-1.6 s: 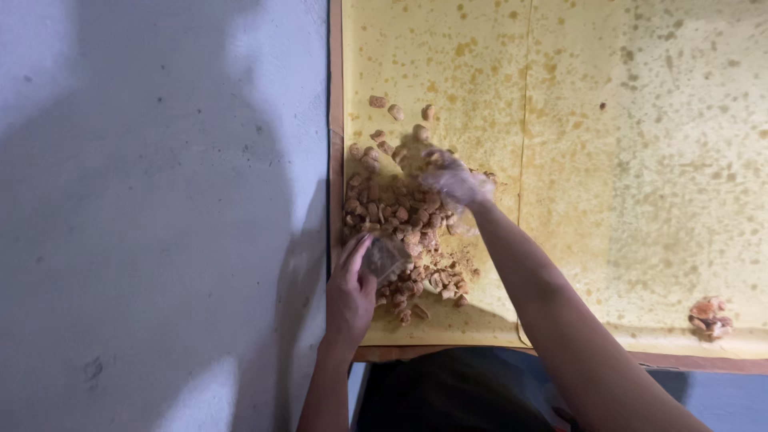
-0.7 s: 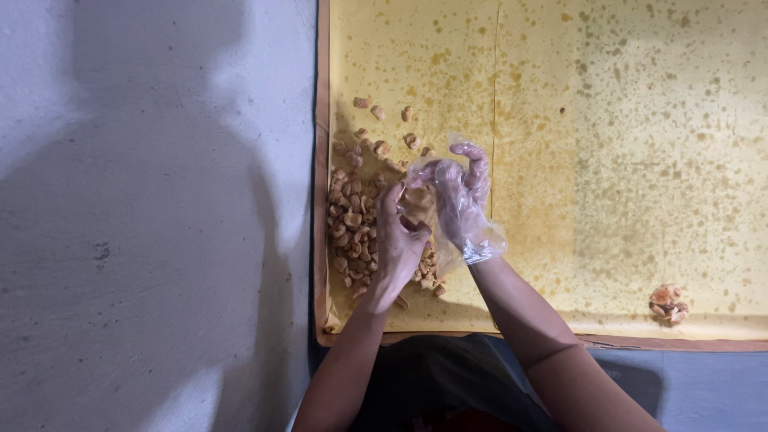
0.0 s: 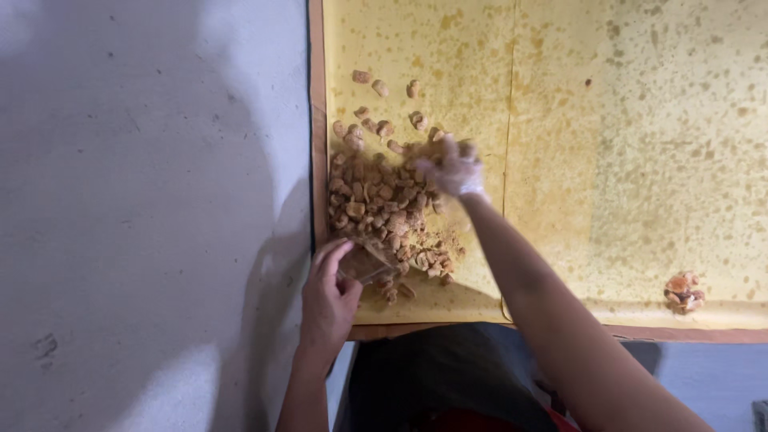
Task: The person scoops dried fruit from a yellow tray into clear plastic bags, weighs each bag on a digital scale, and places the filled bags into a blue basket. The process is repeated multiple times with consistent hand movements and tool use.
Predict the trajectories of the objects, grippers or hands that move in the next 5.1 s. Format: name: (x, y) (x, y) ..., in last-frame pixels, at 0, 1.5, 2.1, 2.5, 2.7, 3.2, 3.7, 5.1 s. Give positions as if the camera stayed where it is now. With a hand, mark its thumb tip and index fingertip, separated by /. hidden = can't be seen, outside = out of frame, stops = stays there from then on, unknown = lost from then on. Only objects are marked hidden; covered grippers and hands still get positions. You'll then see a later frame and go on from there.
clear plastic zip bag: (366, 263) (442, 225) (416, 255) (397, 262) (389, 258) (376, 270) (420, 233) (398, 258)
small pile of dried fruit pieces: (386, 204) (377, 209) (377, 209) (377, 209) (377, 209) (379, 221) (374, 256) (374, 256)
left hand: (351, 278)/(349, 244) (456, 241)/(417, 203) (416, 258)/(408, 218) (382, 296)/(380, 251) (372, 291)/(368, 249) (368, 300)/(356, 252) (426, 249)/(403, 205) (392, 273)/(382, 232)
right hand: (420, 165)/(437, 144) (483, 222)/(466, 172) (516, 145)/(518, 140) (415, 91)/(445, 77) (357, 93)/(373, 65) (377, 201)/(368, 193) (462, 221)/(445, 197) (476, 224)/(485, 207)

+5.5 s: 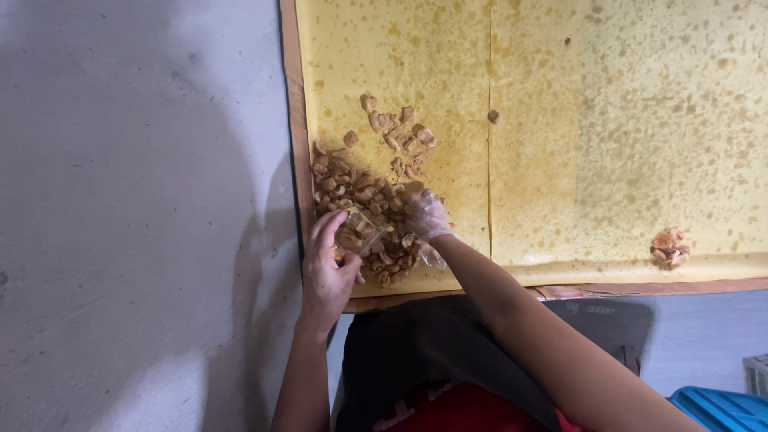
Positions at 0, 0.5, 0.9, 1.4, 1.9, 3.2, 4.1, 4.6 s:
clear plastic zip bag: (360, 234) (412, 215) (422, 210) (387, 230) (377, 219) (478, 266) outside outside
left hand: (355, 251)/(345, 207) (418, 228)/(400, 191) (423, 230)/(412, 188) (381, 240)/(376, 195) (363, 240)/(359, 201) (465, 268)/(489, 234) outside outside
right hand: (398, 216)/(400, 193) (463, 217)/(462, 187) (465, 199)/(443, 175) (532, 127)/(536, 117) (421, 111)/(414, 110) (604, 252)/(594, 237) outside outside

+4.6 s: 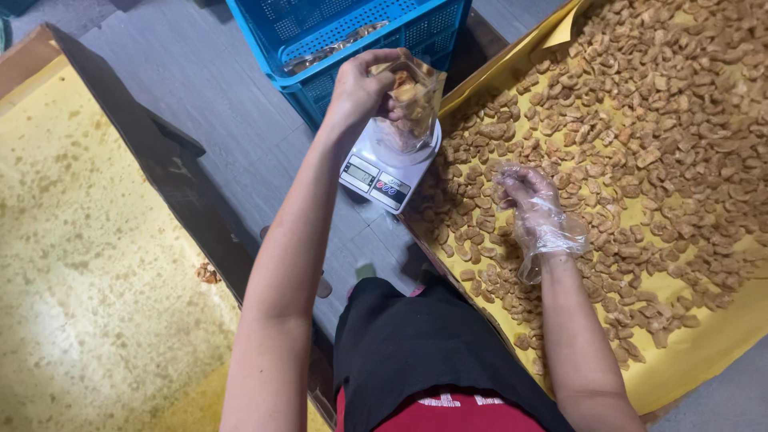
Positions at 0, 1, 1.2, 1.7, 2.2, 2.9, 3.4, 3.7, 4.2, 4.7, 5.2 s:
clear plastic zip bag: (409, 106) (406, 103) (408, 100) (409, 101) (418, 74) (419, 88) (409, 102) (420, 107) (416, 104) (413, 120) (405, 217)
left hand: (390, 79)/(402, 54) (418, 53)/(406, 51) (413, 57)/(400, 53) (391, 116)/(401, 65) (401, 25)/(381, 29) (411, 31)/(397, 21) (378, 39)/(381, 34) (396, 76)/(395, 66) (411, 64)/(411, 58) (412, 78)/(396, 67) (405, 154)/(391, 147)
right hand: (505, 182)/(504, 172) (492, 177)/(491, 170) (491, 177)/(489, 170) (491, 178)/(490, 169) (459, 142)/(441, 144) (464, 144)/(459, 130) (455, 152)/(451, 138) (462, 151)/(451, 133) (455, 154)/(447, 134) (443, 176)/(433, 160) (409, 150)/(403, 137)

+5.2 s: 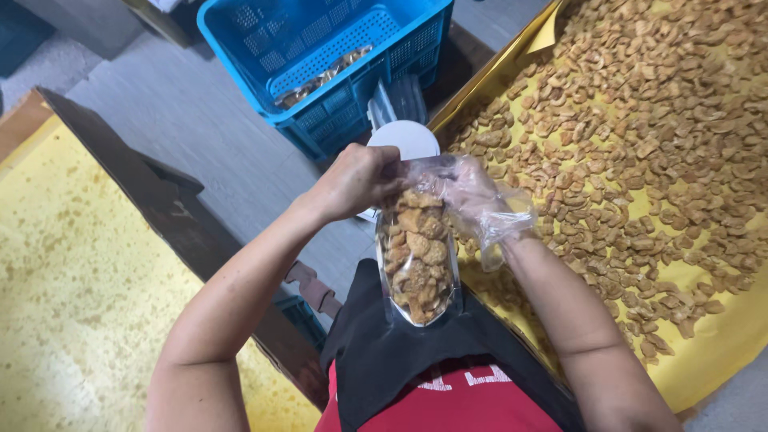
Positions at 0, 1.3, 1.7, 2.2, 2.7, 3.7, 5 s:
clear plastic zip bag: (416, 244) (410, 255) (360, 188) (308, 55) (295, 37) (299, 41) (379, 89)
left hand: (408, 181)/(393, 176) (376, 205)/(382, 194) (324, 127)/(343, 143) outside outside outside (391, 70)/(395, 56)
right hand: (412, 178)/(404, 164) (409, 178)/(401, 178) (373, 108)/(361, 113) outside/(323, 9) outside outside (434, 31)/(437, 37)

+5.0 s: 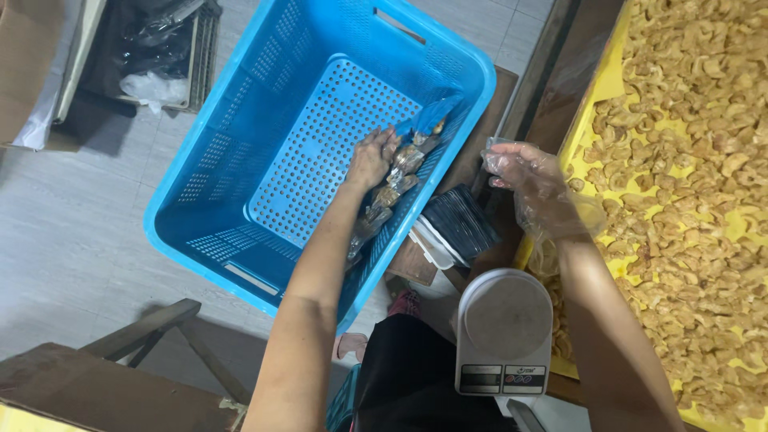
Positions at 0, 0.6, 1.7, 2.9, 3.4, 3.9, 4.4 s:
clear plastic zip bag: (386, 174) (360, 206) (360, 206) hidden hidden hidden hidden
clear plastic zip bag: hidden hidden (425, 245) outside outside outside outside
left hand: (393, 147)/(390, 126) (426, 259)/(424, 261) (408, 253)/(402, 248) outside outside outside outside
right hand: (503, 165)/(492, 152) (512, 209)/(499, 196) (585, 294)/(569, 278) outside outside outside outside

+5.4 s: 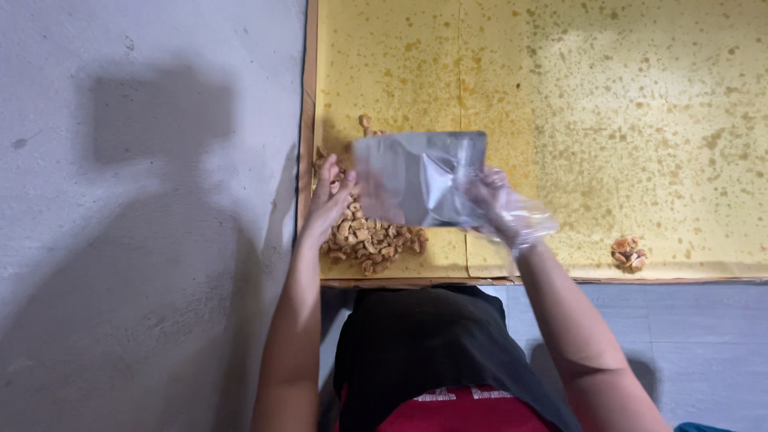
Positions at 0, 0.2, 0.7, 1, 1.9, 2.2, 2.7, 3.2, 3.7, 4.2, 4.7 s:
clear plastic zip bag: (420, 179) (425, 190) (429, 181) (426, 189) (421, 156) (322, 132) (300, 128) (317, 117) (322, 125) (322, 141) (322, 152)
small pile of dried fruit pieces: (366, 234) (366, 234) (366, 234) (366, 234) (366, 234) (363, 211) (370, 179) (387, 169) (385, 161) (370, 139) (375, 141)
left hand: (356, 179)/(340, 159) (363, 185)/(360, 171) (373, 173)/(364, 161) (378, 176)/(374, 178) (407, 176)/(423, 169) (306, 146)/(323, 126) (282, 152)/(296, 131) (294, 139)/(305, 121) (294, 144)/(302, 134) (301, 149)/(308, 140) (302, 166)/(310, 133)
right hand: (470, 184)/(460, 177) (492, 197)/(491, 193) (478, 194)/(469, 196) (477, 205)/(462, 203) (420, 166)/(419, 156) (390, 220)/(380, 200) (311, 216)/(297, 202) (367, 249)/(353, 240) (421, 253)/(412, 218) (358, 183)/(354, 139) (339, 178)/(344, 159)

